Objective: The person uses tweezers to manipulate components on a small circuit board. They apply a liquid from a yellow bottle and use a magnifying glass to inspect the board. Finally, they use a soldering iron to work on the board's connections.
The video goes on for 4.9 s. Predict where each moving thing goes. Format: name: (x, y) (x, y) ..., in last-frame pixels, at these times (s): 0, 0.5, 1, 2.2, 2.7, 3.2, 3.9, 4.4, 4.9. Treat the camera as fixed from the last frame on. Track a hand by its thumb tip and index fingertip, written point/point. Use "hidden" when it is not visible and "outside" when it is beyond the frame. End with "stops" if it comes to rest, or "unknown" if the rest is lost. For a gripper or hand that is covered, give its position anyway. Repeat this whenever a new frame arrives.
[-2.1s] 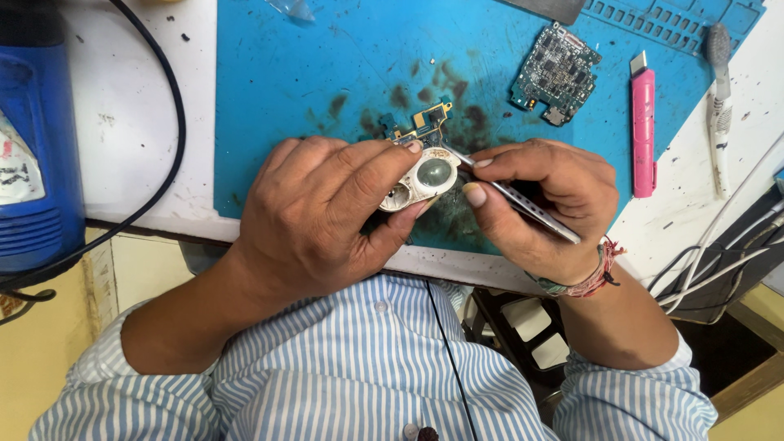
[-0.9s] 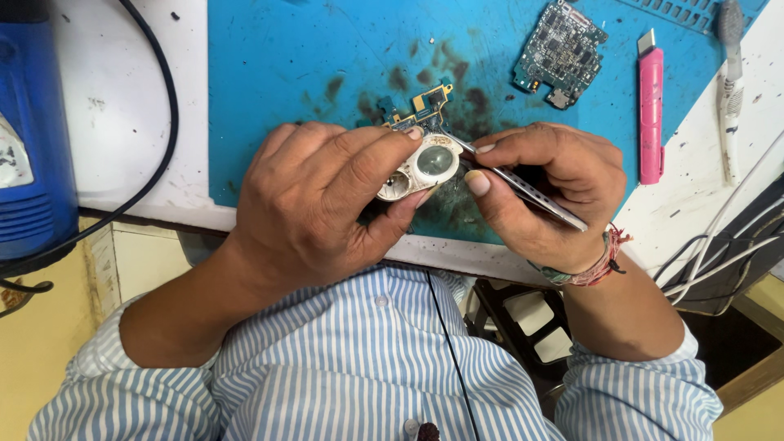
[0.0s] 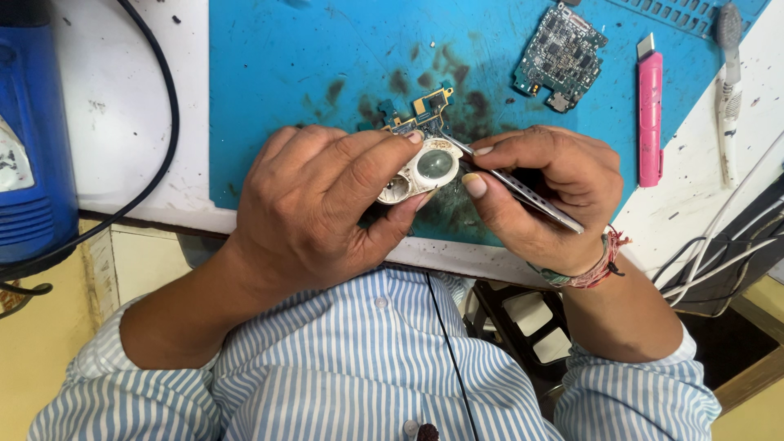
white folding magnifying loupe: (420, 170) (420, 171) (419, 170) (386, 168) outside stops
curved metal tweezers: (511, 183) (510, 182) (511, 182) (629, 139) (527, 195) (621, 192) (612, 121) (479, 171) (552, 172)
small circuit board with gold edging: (420, 121) (420, 121) (420, 121) (420, 121) (420, 121) (420, 121) (420, 121) (412, 108) (428, 87)
yellow squeeze bottle: outside outside outside outside outside outside outside (291, 95) (344, 107)
left hand: (424, 193)/(413, 137) (425, 192)/(412, 137) (424, 194)/(413, 138) (397, 194)/(381, 141) (435, 157)/(450, 95) (382, 128)/(347, 107) outside (335, 124)/(264, 49) (329, 123)/(352, 73)
right hand: (475, 178)/(488, 157) (474, 176)/(488, 157) (475, 176)/(488, 156) (610, 118)/(611, 89) (490, 186)/(498, 163) (580, 167)/(614, 150) (566, 105)/(600, 76) (397, 223)/(455, 151) (483, 192)/(532, 151)

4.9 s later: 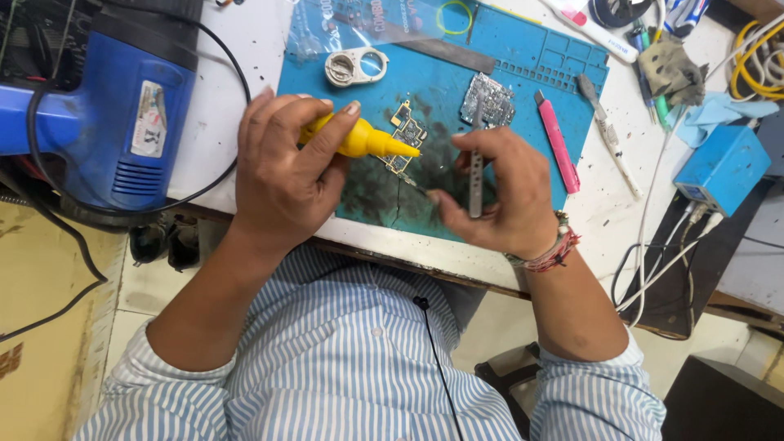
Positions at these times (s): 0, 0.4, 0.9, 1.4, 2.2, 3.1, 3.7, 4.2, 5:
curved metal tweezers: (475, 163) (474, 152) (474, 148) (486, 154) (461, 159) stops
yellow squeeze bottle: (349, 136) (345, 128) (347, 128) (241, 38) (238, 49) stops
left hand: (340, 152)/(354, 110) (328, 134)/(354, 116) (322, 138)/(353, 110) (273, 69)/(218, 19) (384, 184)/(384, 155) stops
right hand: (440, 189)/(457, 145) (442, 160)/(457, 133) (447, 155)/(456, 132) (461, 144)/(463, 133) (422, 155)/(429, 146) (422, 155)/(427, 147) (422, 152)/(427, 142) (423, 149)/(427, 141) (424, 154)/(427, 148)

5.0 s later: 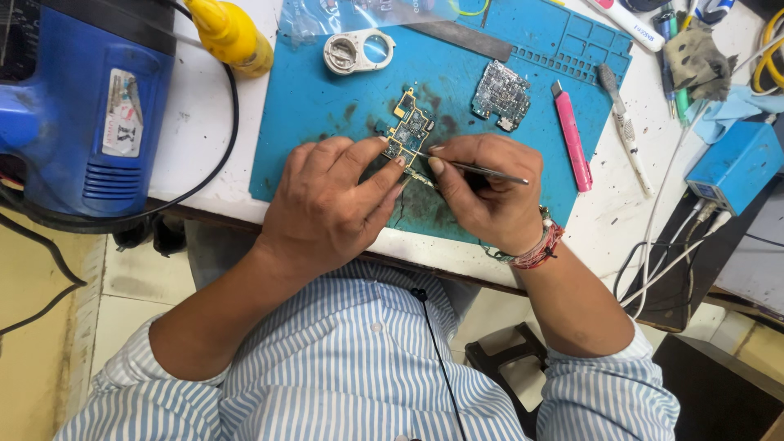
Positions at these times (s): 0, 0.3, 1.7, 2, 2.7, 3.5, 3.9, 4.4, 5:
curved metal tweezers: (472, 168) (477, 162) hidden hidden hidden (554, 102) stops
black corded soldering iron: hidden hidden hidden hidden hidden (521, 185) (510, 203) stops
left hand: (395, 189)/(396, 158) (396, 191)/(396, 160) (391, 214)/(391, 177) (386, 211)/(388, 172) (385, 220)/(386, 182) (389, 211)/(389, 175) (389, 204)/(390, 170) stops

